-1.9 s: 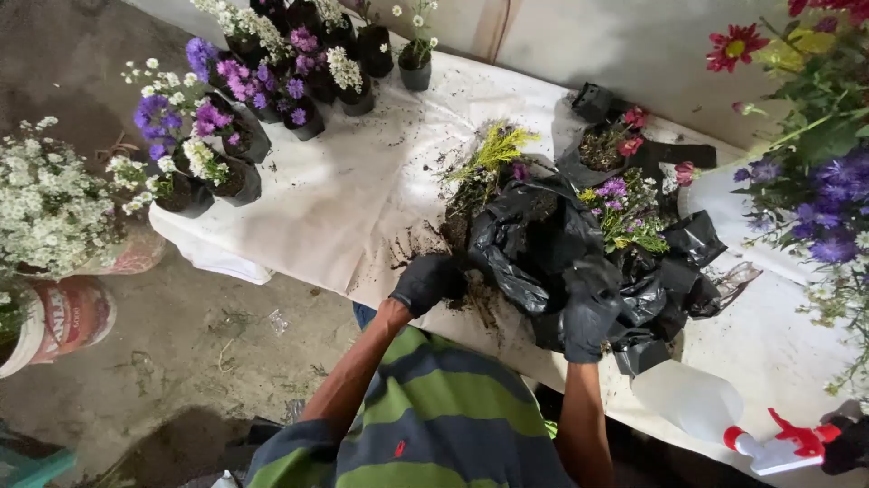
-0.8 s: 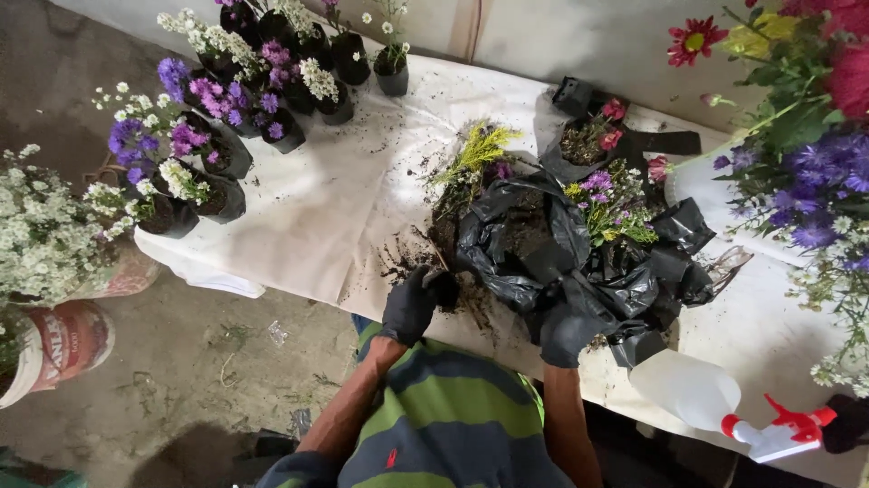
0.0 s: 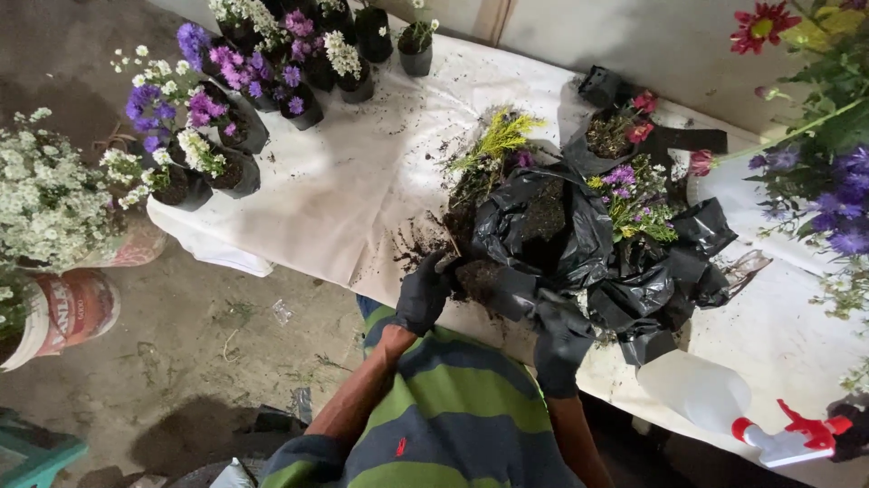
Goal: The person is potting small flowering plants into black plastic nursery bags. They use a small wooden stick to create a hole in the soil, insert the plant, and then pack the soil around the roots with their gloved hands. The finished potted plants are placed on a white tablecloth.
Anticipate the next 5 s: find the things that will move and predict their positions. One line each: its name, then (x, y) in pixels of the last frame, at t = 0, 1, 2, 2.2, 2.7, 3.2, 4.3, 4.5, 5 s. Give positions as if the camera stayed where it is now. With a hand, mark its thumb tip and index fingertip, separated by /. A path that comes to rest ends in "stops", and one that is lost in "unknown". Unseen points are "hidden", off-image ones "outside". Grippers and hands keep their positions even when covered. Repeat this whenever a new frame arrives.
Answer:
black garden trowel: (523, 294) (481, 282) (544, 243) (544, 243) (544, 243) (544, 243) (544, 247) (544, 247) (575, 260)
left hand: (444, 279)/(441, 254) (440, 279)/(440, 254) (440, 278)/(435, 259) (441, 278)/(436, 257) (442, 272)/(434, 253) (448, 278)/(443, 256) (479, 285)/(481, 256) (472, 282)/(470, 270) (468, 270)/(466, 261)
right hand: (536, 301)/(538, 303) (498, 261)/(497, 272) (506, 294)/(505, 279) (460, 272)/(469, 265) (469, 245)/(471, 255) (470, 251)/(477, 264) (528, 292)/(543, 283) (526, 290)/(543, 275) (573, 288)/(583, 282)

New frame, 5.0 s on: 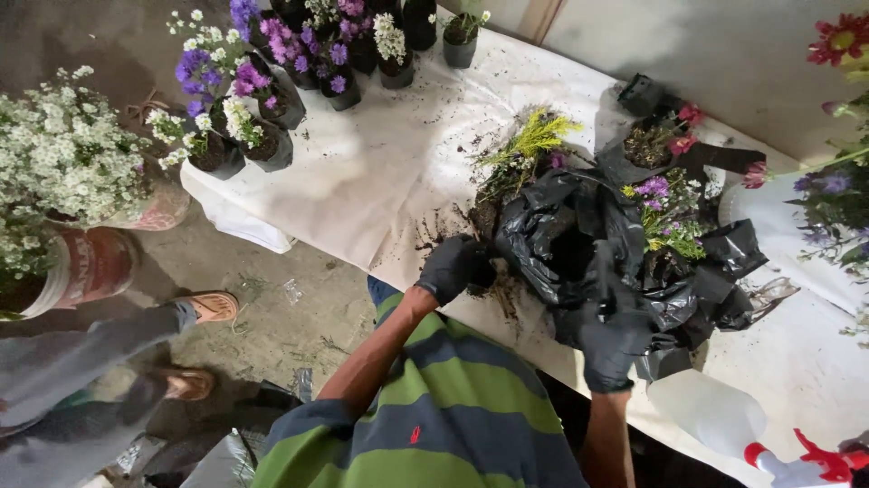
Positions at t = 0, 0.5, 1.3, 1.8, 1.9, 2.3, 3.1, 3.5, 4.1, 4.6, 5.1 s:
black garden trowel: (602, 264) (610, 228) (599, 252) (608, 257) (597, 259) (611, 262) (544, 292) (529, 284) (521, 280) (521, 281) (592, 247)
left hand: (490, 264)/(489, 255) (489, 267)/(489, 257) (492, 277)/(485, 258) (500, 266)/(485, 269) (501, 268)/(485, 267) (500, 268)/(491, 260) (469, 272)/(467, 252) (469, 271)/(470, 252) (477, 270)/(470, 242) (474, 264)/(473, 245) (500, 265)/(488, 259)
right hand: (596, 292)/(607, 288) (617, 236)/(651, 231) (612, 244)/(627, 253) (627, 246)/(629, 259) (622, 253)/(628, 260) (659, 280)/(657, 306) (566, 294)/(586, 296) (537, 284)/(545, 293) (537, 284)/(539, 301) (566, 262)/(594, 282) (613, 242)/(630, 239)

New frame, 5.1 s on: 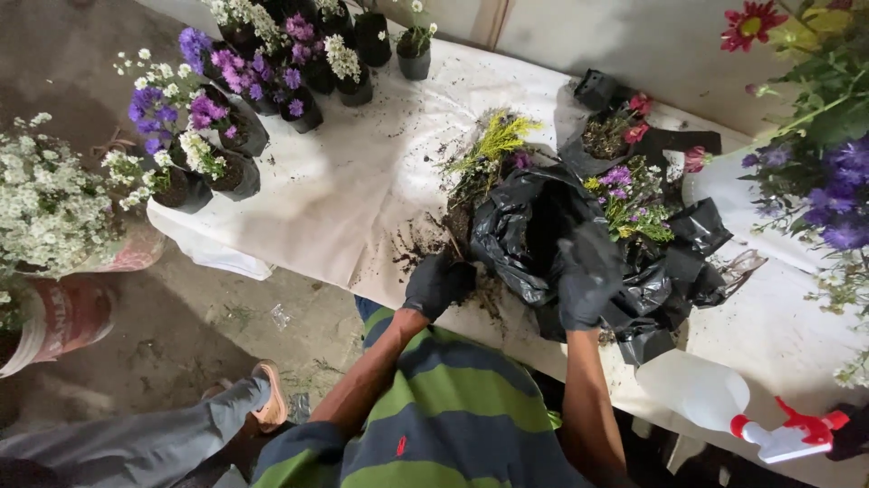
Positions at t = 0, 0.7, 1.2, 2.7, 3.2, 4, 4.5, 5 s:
black garden trowel: (559, 241) (556, 259) (585, 271) (526, 295) (507, 291) (505, 288) (514, 290) (517, 291)
left hand: (476, 268)/(465, 263) (467, 276)/(460, 272) (474, 282)/(463, 268) (461, 270)/(456, 269) (456, 282)/(451, 279) (459, 275)/(455, 262) (468, 293)/(465, 265) (468, 296)/(468, 296)
right hand: (577, 234)/(593, 229) (570, 253)/(584, 266) (602, 268)/(612, 272) (548, 289)/(548, 312) (520, 295)/(540, 310) (516, 296)/(522, 304) (531, 291)/(536, 299) (536, 291)/(540, 303)

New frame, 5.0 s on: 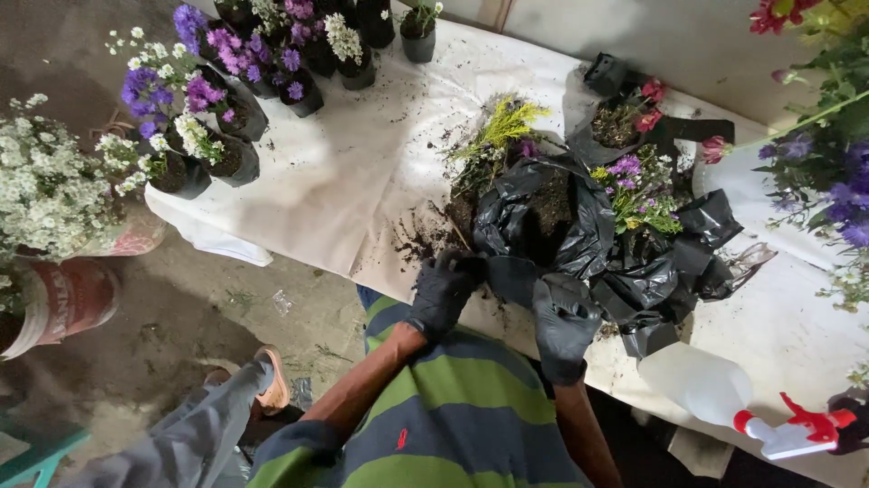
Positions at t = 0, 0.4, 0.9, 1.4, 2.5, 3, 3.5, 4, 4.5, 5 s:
black garden trowel: (523, 283) (510, 280) (503, 277) (508, 280) (590, 236) (597, 257) (571, 245) (593, 262) (534, 284) (516, 280)
left hand: (472, 287)/(473, 287) (478, 290)/(476, 283) (459, 269)/(457, 243) (479, 269)/(467, 255) (484, 272)/(475, 250) (480, 263)/(475, 257) (480, 262)/(473, 251) (476, 258)/(463, 242) (459, 261)/(456, 248) (454, 262)/(455, 248)
right hand: (542, 284)/(546, 295) (514, 278)/(519, 288) (535, 298)/(544, 305) (521, 280)/(527, 293) (603, 244)/(624, 252) (610, 256)/(634, 259) (580, 245)/(579, 255) (615, 270)/(616, 276) (564, 286)/(577, 288) (534, 278)/(537, 283)

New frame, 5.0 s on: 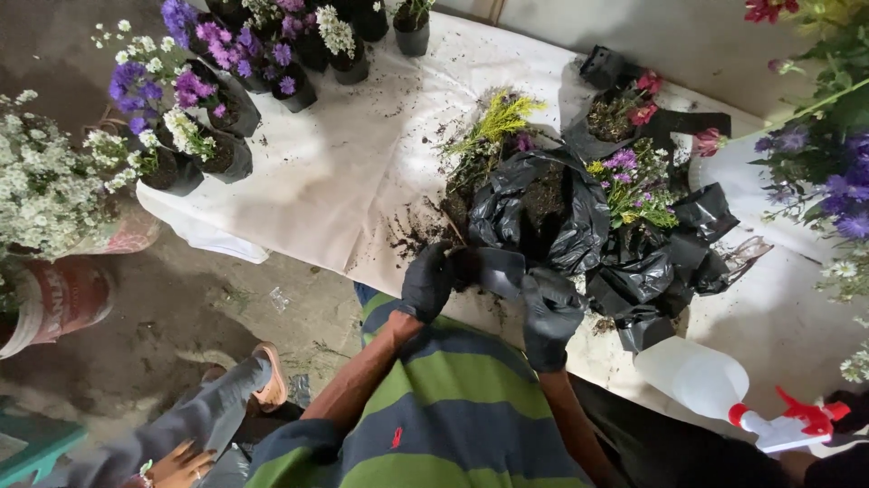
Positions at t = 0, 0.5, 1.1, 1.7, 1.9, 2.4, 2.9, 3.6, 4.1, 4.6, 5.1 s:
black garden trowel: (511, 275) (516, 276) (509, 273) (513, 283) (509, 279) (502, 279) (520, 275) (563, 234) (583, 252) (530, 281) (515, 276)
left hand: (449, 258)/(450, 243) (455, 264)/(449, 243) (455, 259)/(447, 243) (455, 265)/(449, 241) (455, 258)/(448, 240) (456, 257)/(455, 241) (458, 254)/(453, 242) (468, 261)/(457, 244) (465, 262)/(457, 246) (448, 261)/(450, 245) (447, 260)/(451, 247)
right hand: (529, 273)/(532, 278) (529, 275)/(534, 280) (521, 284)/(528, 289) (524, 287)/(530, 292) (533, 290)/(534, 294) (554, 280)/(539, 271) (568, 274)/(579, 276) (571, 236)/(582, 238) (611, 267)/(609, 281) (562, 280)/(565, 284) (528, 279)/(532, 289)

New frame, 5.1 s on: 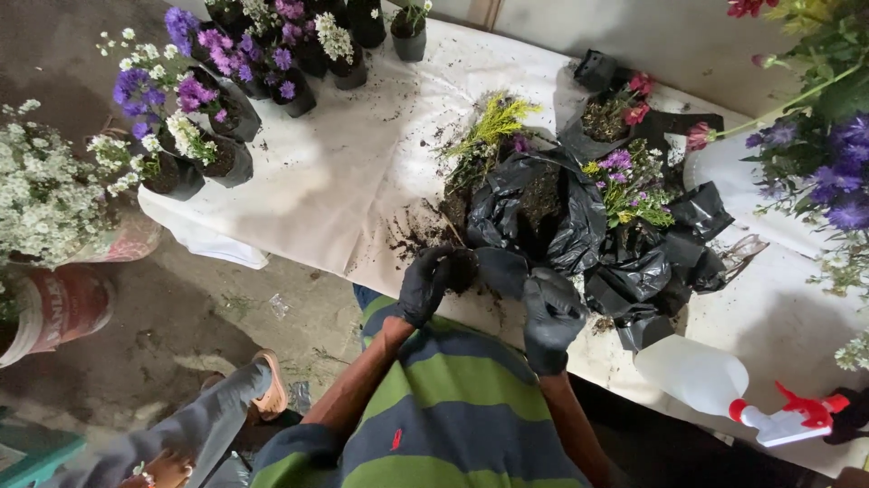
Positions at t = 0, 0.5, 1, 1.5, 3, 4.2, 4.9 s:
black garden trowel: (513, 274) (509, 278) (524, 283) (514, 281) (572, 234) (518, 278) (567, 223)
left hand: (446, 260)/(450, 246) (452, 257)/(451, 245) (455, 257)/(452, 247) (462, 258)/(460, 248) (463, 260)/(453, 244) (462, 258)/(457, 246) (483, 292)/(465, 239)
right hand: (526, 276)/(530, 286) (529, 281)/(531, 289) (543, 279)/(550, 284) (533, 271)/(535, 279) (596, 230)/(594, 242) (541, 275)/(540, 283) (597, 205)/(601, 218)

